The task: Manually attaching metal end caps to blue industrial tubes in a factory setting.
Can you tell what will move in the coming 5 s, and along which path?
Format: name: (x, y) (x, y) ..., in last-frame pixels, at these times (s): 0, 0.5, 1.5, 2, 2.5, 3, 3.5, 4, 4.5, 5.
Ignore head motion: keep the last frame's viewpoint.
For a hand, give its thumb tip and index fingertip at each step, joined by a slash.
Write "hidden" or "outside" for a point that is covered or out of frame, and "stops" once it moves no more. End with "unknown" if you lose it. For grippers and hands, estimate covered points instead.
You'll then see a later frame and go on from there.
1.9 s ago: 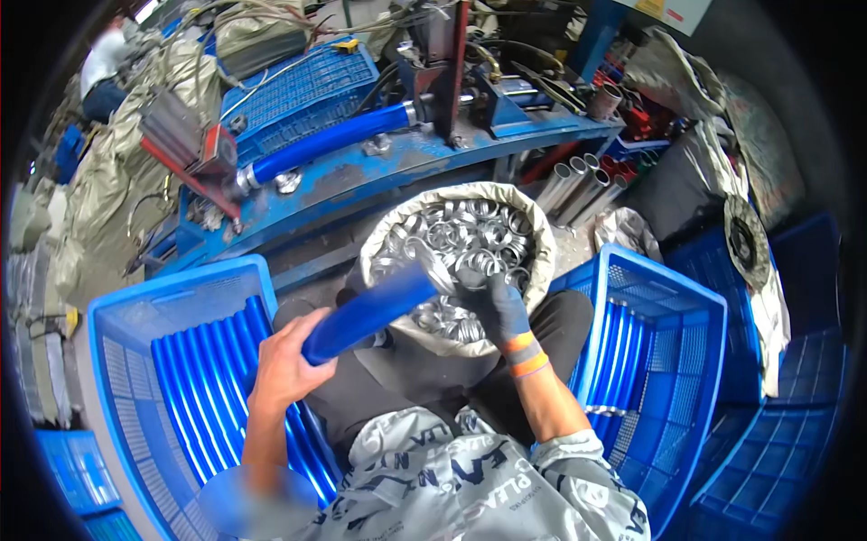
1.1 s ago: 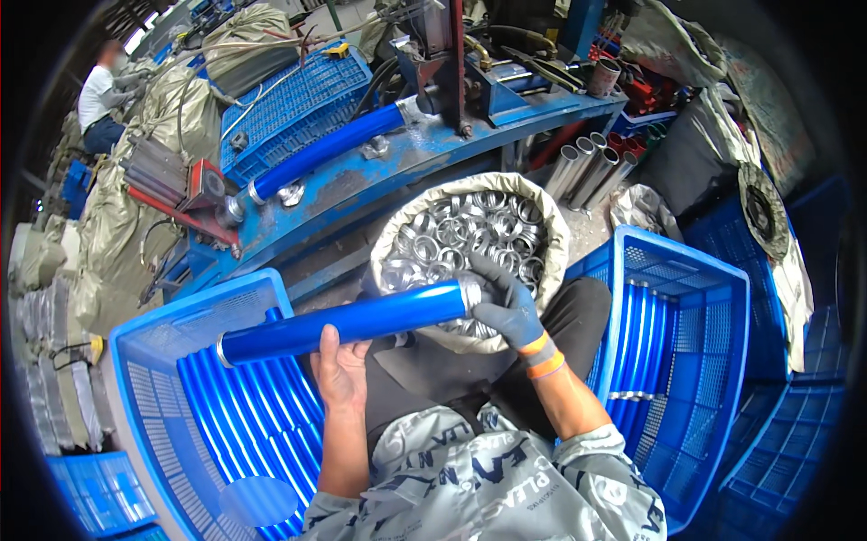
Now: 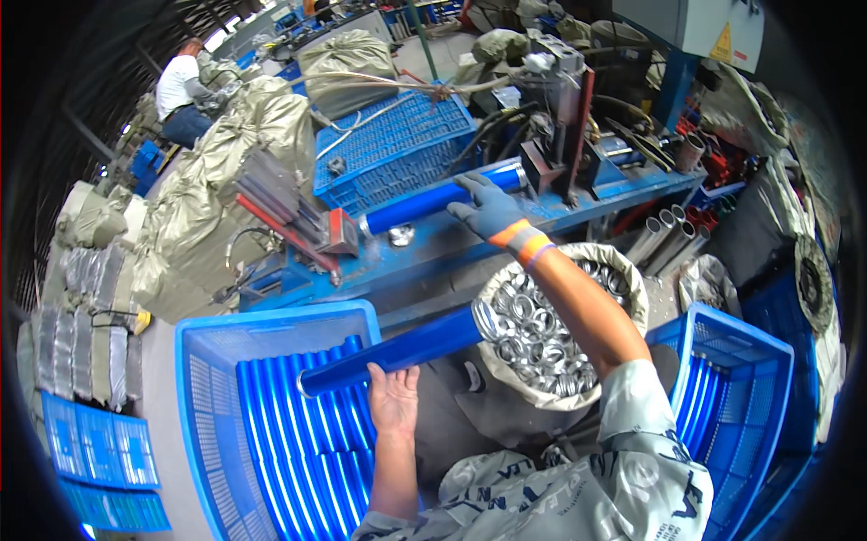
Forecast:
blue metal tube: (442, 197) (491, 133) (728, 446) (724, 421) (743, 414) hidden hidden hidden hidden hidden
blue metal tube: (393, 354) (413, 327) (469, 214) (463, 197) stops
blue metal tube: hidden hidden hidden hidden hidden (378, 395) (364, 384) (322, 347) (488, 398) (483, 399)
silver end cap: (305, 384) (317, 351) (390, 238) (388, 233) (385, 228) stops
silver end cap: (484, 319) (520, 311) hidden hidden hidden (548, 174) stops
left hand: (366, 368)/(386, 348) (415, 340)/(418, 334) (429, 237)/(436, 235) (370, 345)/(374, 350) (397, 414)/(390, 414) (387, 437)/(373, 442) (395, 420)/(388, 425) (352, 382)/(329, 369) (464, 417)/(467, 382) (459, 418)/(467, 383)
right hand: (456, 209)/(461, 184) (538, 212)/(545, 167) (713, 470)/(731, 468) (703, 430)/(714, 424) (731, 352)/(742, 340) (582, 352)/(593, 314) (612, 336)/(610, 317) (619, 339)/(622, 333) (616, 378)/(608, 351) (589, 390)/(588, 348)

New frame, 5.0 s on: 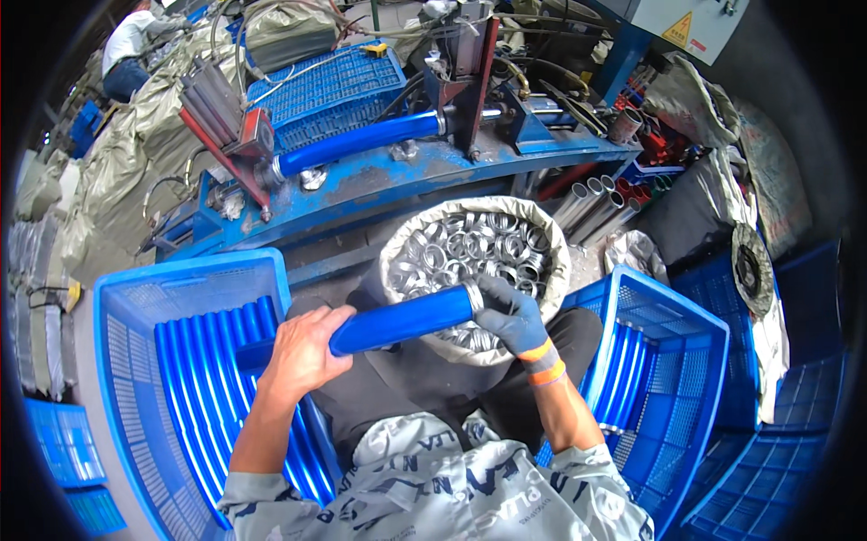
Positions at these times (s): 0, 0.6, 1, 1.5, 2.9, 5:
blue metal tube: (359, 139) (359, 139) (359, 139) (359, 139) (641, 108) hidden
blue metal tube: (368, 329) (294, 324) (346, 329) (335, 328) (349, 157) (367, 132)
silver end cap: (474, 296) (162, 288) (231, 347) (217, 344) (245, 182) hidden
silver end cap: hidden hidden (460, 301) (445, 301) (445, 121) hidden
left hand: (347, 350)/(351, 312) (299, 325)/(296, 299) (313, 329)/(329, 317) (313, 326)/(319, 312) (345, 146)/(340, 153) (304, 332)/(303, 338)
right hand: (476, 318)/(474, 278) (463, 307)/(462, 298) (464, 314)/(459, 300) (445, 312)/(444, 283) (575, 179)/(595, 146) (673, 321)/(679, 311)

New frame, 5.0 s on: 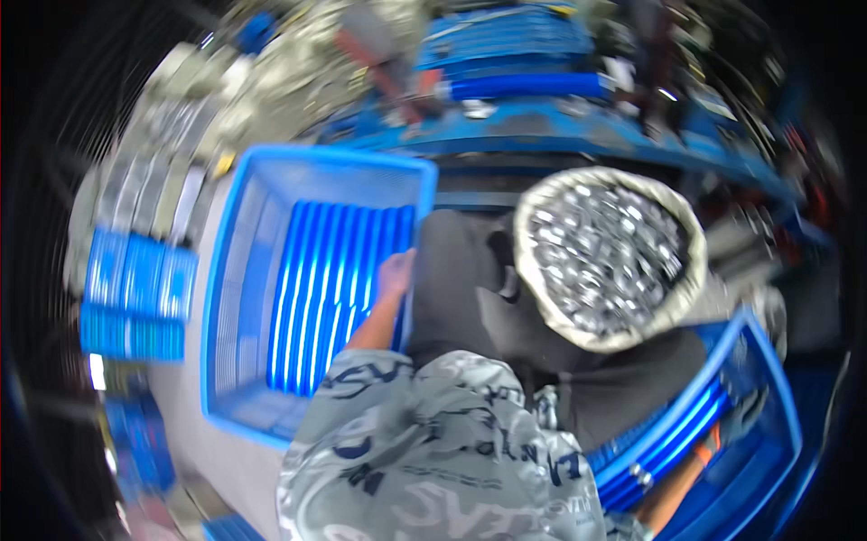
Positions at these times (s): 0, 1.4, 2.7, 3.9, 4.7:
blue metal tube: hidden (342, 243) (439, 267) (344, 210) (409, 223)
silver end cap: hidden hidden (540, 265) (232, 151) (279, 200)
left hand: (411, 253)/(409, 258) (313, 259)/(312, 268) (447, 276)/(473, 242) (311, 198)/(300, 155) (328, 193)/(336, 193)
right hand: (758, 396)/(768, 389) (568, 298)/(570, 289) (534, 292)/(550, 243) (545, 213)/(557, 212) (514, 242)/(524, 209)

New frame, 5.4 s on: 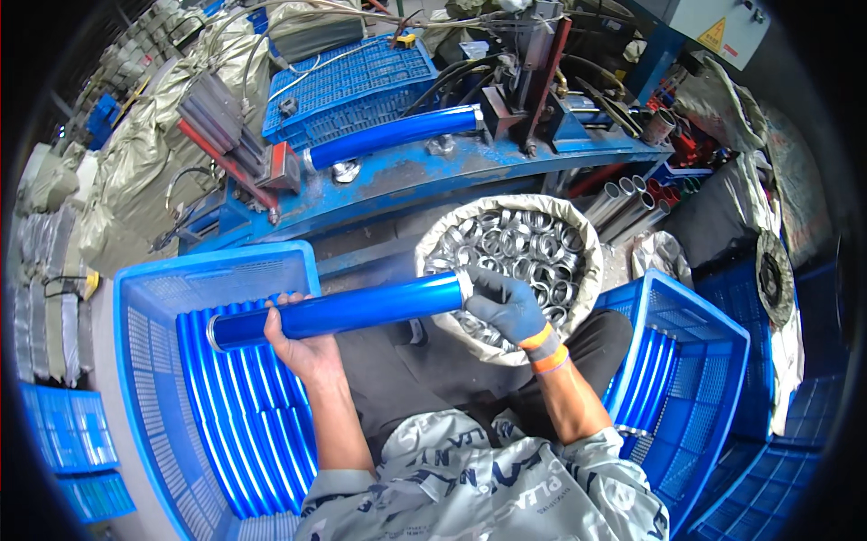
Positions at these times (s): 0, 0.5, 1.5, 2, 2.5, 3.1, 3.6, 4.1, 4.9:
blue metal tube: (394, 133) (387, 139) (729, 261) (678, 384) (675, 387) (691, 397) hidden hidden hidden
blue metal tube: (341, 311) (301, 305) (387, 134) (394, 132) stops
silver end cap: (214, 333) (213, 347) (297, 160) hidden hidden hidden (308, 160) stops
silver end cap: (463, 285) (381, 260) (477, 115) hidden hidden hidden (486, 117) stops
left hand: (273, 312)/(275, 306) (262, 324)/(283, 302) (389, 125)/(384, 139) (339, 164)/(346, 159) (320, 282)/(296, 280) (355, 283)/(333, 282) (319, 388)/(307, 384) (315, 415)/(301, 414) (327, 383)/(310, 385)
right hand: (466, 304)/(462, 269) (398, 156)/(401, 130) (691, 325)/(705, 305) (658, 410)/(675, 403) (663, 417)/(684, 409) (679, 376)/(685, 373) (548, 313)/(555, 279) (528, 324)/(534, 291) (537, 326)/(540, 298)

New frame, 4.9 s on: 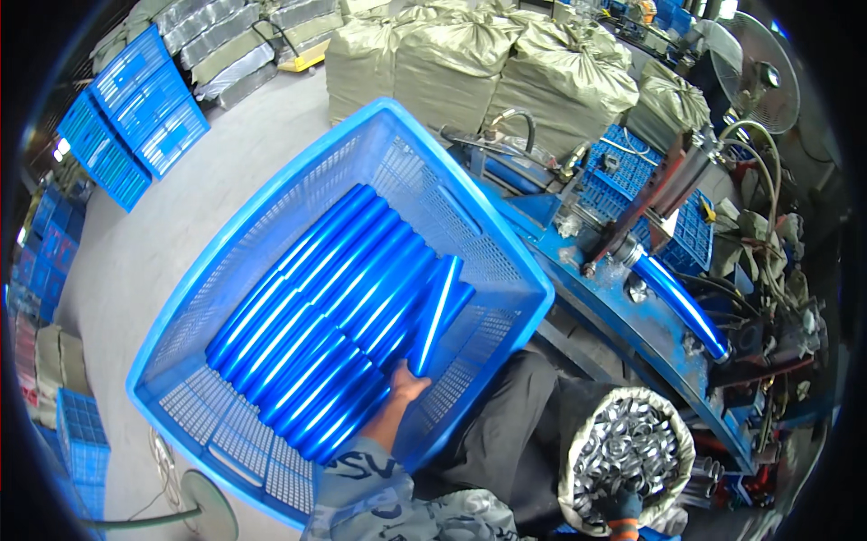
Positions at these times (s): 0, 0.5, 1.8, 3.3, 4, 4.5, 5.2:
blue metal tube: (683, 304) (683, 304) (683, 304) (683, 304) (688, 313) (774, 478) outside
blue metal tube: (436, 315) (548, 321) (604, 468) (606, 426) (562, 367) (646, 359) (672, 296)
silver end cap: hidden hidden (663, 506) (535, 365) (466, 326) (605, 291) (633, 247)
silver end cap: hidden hidden hidden (672, 469) (667, 404) (715, 427) (729, 358)
left hand: (427, 378)/(410, 361) (534, 371)/(531, 329) (586, 474)/(623, 457) (592, 411)/(594, 394) (535, 357)/(551, 355) (654, 361)/(637, 349) (685, 294)/(670, 297)
right hand: (599, 503)/(618, 488) (636, 486)/(643, 475) (664, 513)/(659, 493) (649, 478)/(675, 449) (705, 346)/(727, 322) (728, 487)/(739, 477) outside

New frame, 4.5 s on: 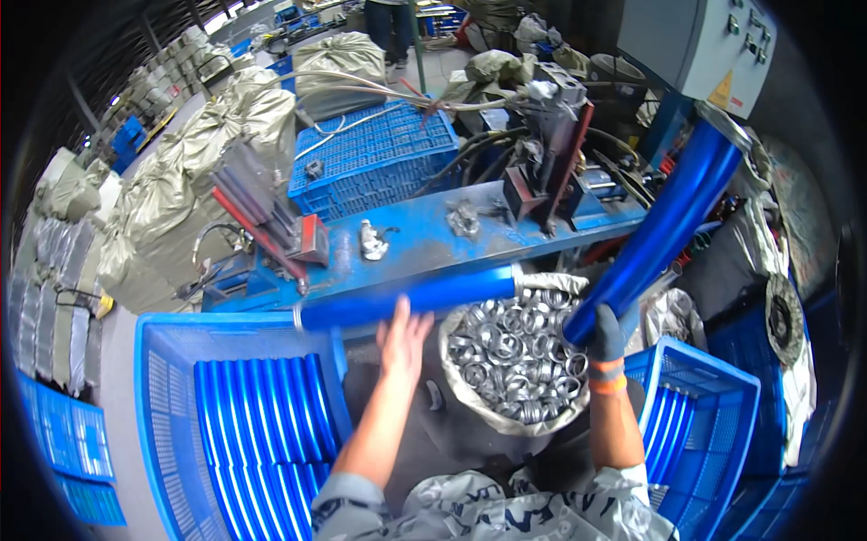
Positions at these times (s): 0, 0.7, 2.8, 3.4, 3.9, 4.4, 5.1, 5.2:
blue metal tube: (661, 233) (681, 345) hidden hidden hidden hidden hidden hidden
blue metal tube: (409, 298) (408, 216) (411, 210) stops
blue metal tube: hidden hidden hidden hidden (291, 502) (297, 435) (387, 441) (387, 441)
silver end cap: (298, 318) (318, 241) hidden (319, 238) stops
silver end cap: (518, 280) (495, 201) hidden (485, 202) stops
left hand: (402, 301)/(397, 298) (403, 209)/(407, 218) (383, 359)/(374, 348) (281, 466)/(266, 463) (309, 505)/(288, 501) (309, 462)/(287, 443) (382, 456)/(393, 421) (382, 456)/(392, 421)
right hand: (598, 306)/(611, 278) (637, 406)/(641, 376) (653, 433)/(653, 426) (494, 390)/(497, 362) (495, 393)/(499, 372) (526, 386)/(534, 367) (498, 447)/(500, 400) (498, 447)/(500, 400)

